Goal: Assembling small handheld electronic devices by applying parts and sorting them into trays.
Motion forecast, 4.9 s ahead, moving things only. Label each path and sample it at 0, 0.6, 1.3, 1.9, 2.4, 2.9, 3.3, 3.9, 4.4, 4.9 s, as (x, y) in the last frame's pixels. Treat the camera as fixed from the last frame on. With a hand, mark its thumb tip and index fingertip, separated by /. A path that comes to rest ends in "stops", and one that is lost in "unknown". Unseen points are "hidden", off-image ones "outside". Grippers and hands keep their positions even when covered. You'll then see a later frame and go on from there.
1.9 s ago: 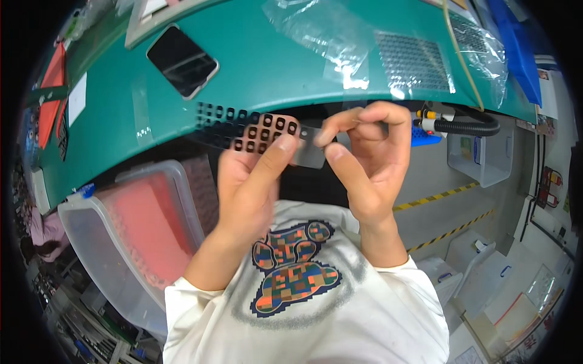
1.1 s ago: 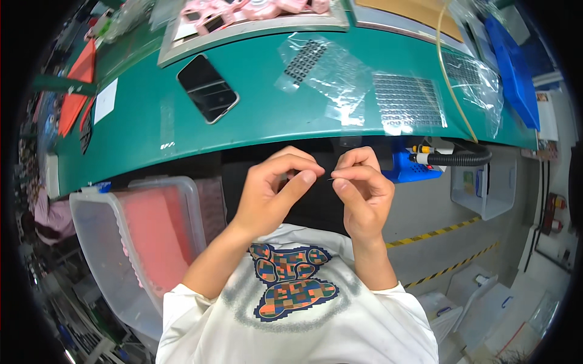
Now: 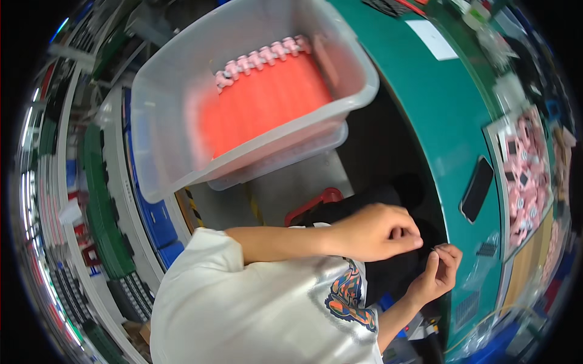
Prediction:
pink toy camera: hidden (196, 126) (193, 104) (433, 270) (419, 294) (419, 305) (391, 326) (389, 335) (387, 326) (391, 318)
small black sticker: (433, 248) hidden hidden hidden (363, 338) (359, 338) (380, 345) (391, 338) (390, 327) hidden
left hand: (410, 239)/(412, 236) (207, 133)/(204, 134) (193, 109)/(192, 102) (430, 270)/(443, 264) (422, 297)/(427, 297) (421, 309)/(425, 308) (395, 324)/(401, 326) (384, 335)/(396, 337) (387, 322)/(397, 326) (389, 316)/(400, 318)
right hand: (427, 252)/(432, 251) (414, 232)/(417, 232) (409, 239)/(410, 239) (392, 328)/(393, 330) (358, 337)/(360, 340) (355, 337)/(357, 340) (376, 345)/(378, 346) (385, 341)/(390, 343) (383, 333)/(392, 336) (389, 321)/(396, 323)

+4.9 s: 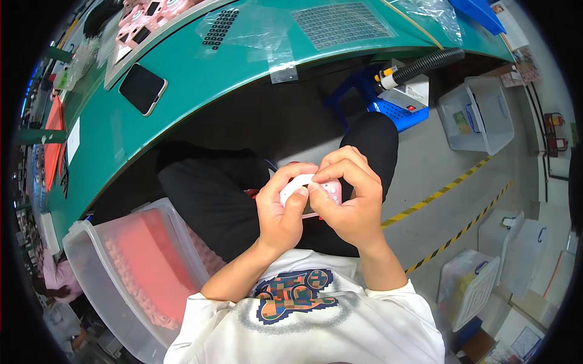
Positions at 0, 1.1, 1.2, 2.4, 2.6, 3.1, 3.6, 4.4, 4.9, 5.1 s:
pink toy camera: (309, 193) (120, 40) (121, 39) hidden hidden hidden hidden hidden hidden hidden
pink toy camera: hidden hidden hidden hidden hidden (178, 321) (123, 241) (346, 98) (289, 143) (256, 185)
left hand: (306, 195)/(315, 170) (120, 47)/(117, 44) (121, 45)/(119, 43) (199, 305)/(196, 305) (204, 308)/(198, 307) (186, 319)/(184, 317) (122, 252)/(112, 228) (340, 96)/(341, 99) (283, 151)/(291, 135) (245, 179)/(257, 169)
right hand: (317, 193)/(318, 183) (296, 131)/(291, 136) (296, 132)/(291, 136) (297, 143)/(295, 147) (297, 143)/(296, 147) (284, 152)/(284, 154) (286, 155)/(285, 155) (295, 151)/(298, 154) (322, 145)/(315, 144) (305, 89)/(300, 74)

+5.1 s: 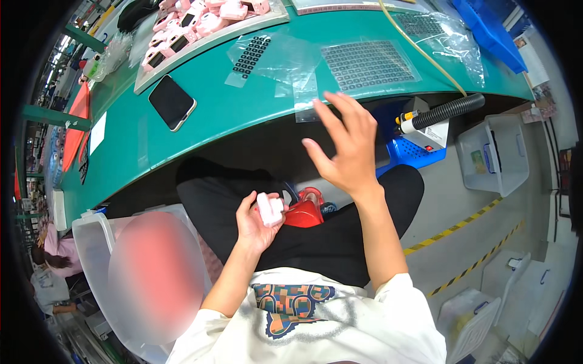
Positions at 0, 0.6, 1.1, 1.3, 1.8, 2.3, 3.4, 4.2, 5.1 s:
sheet of small black stickers: (251, 56) (251, 56) (238, 61) (234, 72) (234, 94) (243, 65) (243, 110) (235, 104) (238, 109)
pink toy camera: (271, 209) (286, 224) (280, 239) (273, 224) (240, 192) (246, 188) (264, 178) (255, 191) (258, 216)
clear plastic bag: (285, 64) (285, 64) (277, 59) (262, 60) (253, 70) (243, 88) (263, 83) stops
left hand: (261, 202)/(273, 194) (281, 206)/(289, 207) (279, 215)/(285, 211) (272, 191)/(279, 185) (229, 144)/(225, 118) (239, 139)/(228, 114) (253, 138)/(260, 133) (236, 152)/(259, 153) (260, 227)/(250, 199)
right hand: (327, 129)/(324, 115) (309, 108)/(298, 90) (236, 97)/(232, 73) (238, 110)/(231, 86) (249, 124)/(235, 100) (257, 70)/(250, 59) (266, 137)/(258, 132) (259, 121)/(259, 121) (286, 233)/(280, 232)

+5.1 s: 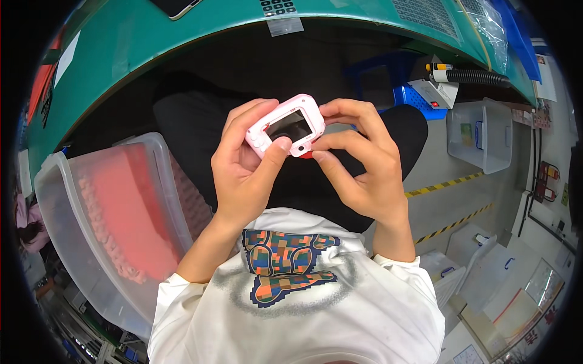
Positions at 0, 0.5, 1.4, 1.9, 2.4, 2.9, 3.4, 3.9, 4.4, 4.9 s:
pink toy camera: (286, 128) (290, 129) (290, 124) (297, 132) (312, 138) (310, 138) (407, 90) (397, 89) outside hidden
left hand: (284, 144)/(276, 105) (291, 145)/(282, 105) (290, 143)/(280, 102) (296, 138)/(293, 109) (309, 146)/(312, 121) (306, 138)/(314, 120) (294, 123)/(298, 118) stops
right hand: (322, 154)/(320, 151) (324, 151)/(321, 148) (326, 156)/(315, 148) (318, 154)/(311, 131) (309, 162)/(309, 122) (311, 150)/(307, 122) (403, 85)/(400, 79) (394, 87)/(389, 79) outside unknown

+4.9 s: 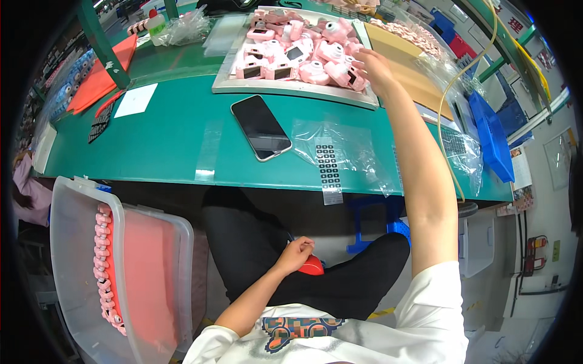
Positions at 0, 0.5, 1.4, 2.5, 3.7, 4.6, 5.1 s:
pink toy camera: hidden hidden hidden (208, 291) (298, 209) (301, 203) (316, 249)
left hand: (312, 248)/(315, 247) (306, 254)/(310, 251) (129, 331)/(132, 331) (202, 295)/(208, 264) (301, 197)/(311, 184) (300, 191)/(308, 185) (314, 257)/(310, 236)
right hand: (359, 53)/(356, 51) (350, 121)/(348, 107) (357, 136)/(353, 126) (347, 193)/(343, 181) (329, 194)/(332, 196) (343, 190)/(345, 189) (361, 235)/(363, 233)

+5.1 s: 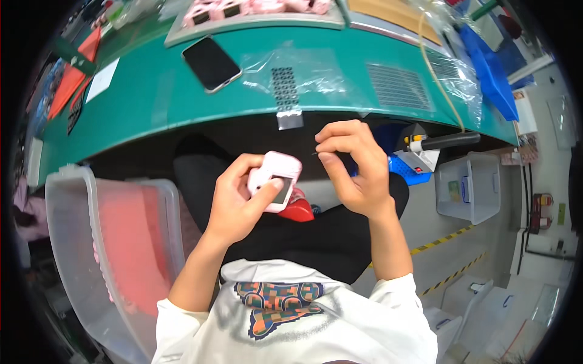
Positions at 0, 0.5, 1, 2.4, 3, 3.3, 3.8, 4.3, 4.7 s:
pink toy camera: (275, 181) (269, 202) (277, 206) (295, 211) (257, 17) outside hidden hidden hidden
small black sticker: (315, 153) (277, 197) (282, 200) hidden hidden hidden hidden hidden hidden
left hand: (273, 191)/(267, 166) (285, 211)/(282, 180) (293, 215)/(293, 187) (297, 209)/(305, 204) (260, 196)/(271, 194) (241, 215)/(254, 211) (91, 288)/(93, 285) (137, 301)/(137, 301) (122, 273)/(128, 271)
right hand: (324, 157)/(323, 153) (290, 199)/(287, 199) (295, 201)/(290, 200) (308, 209)/(303, 207) (267, 7)/(275, 12) outside (285, 44)/(278, 32) (360, 99)/(355, 85) (353, 120)/(350, 105)

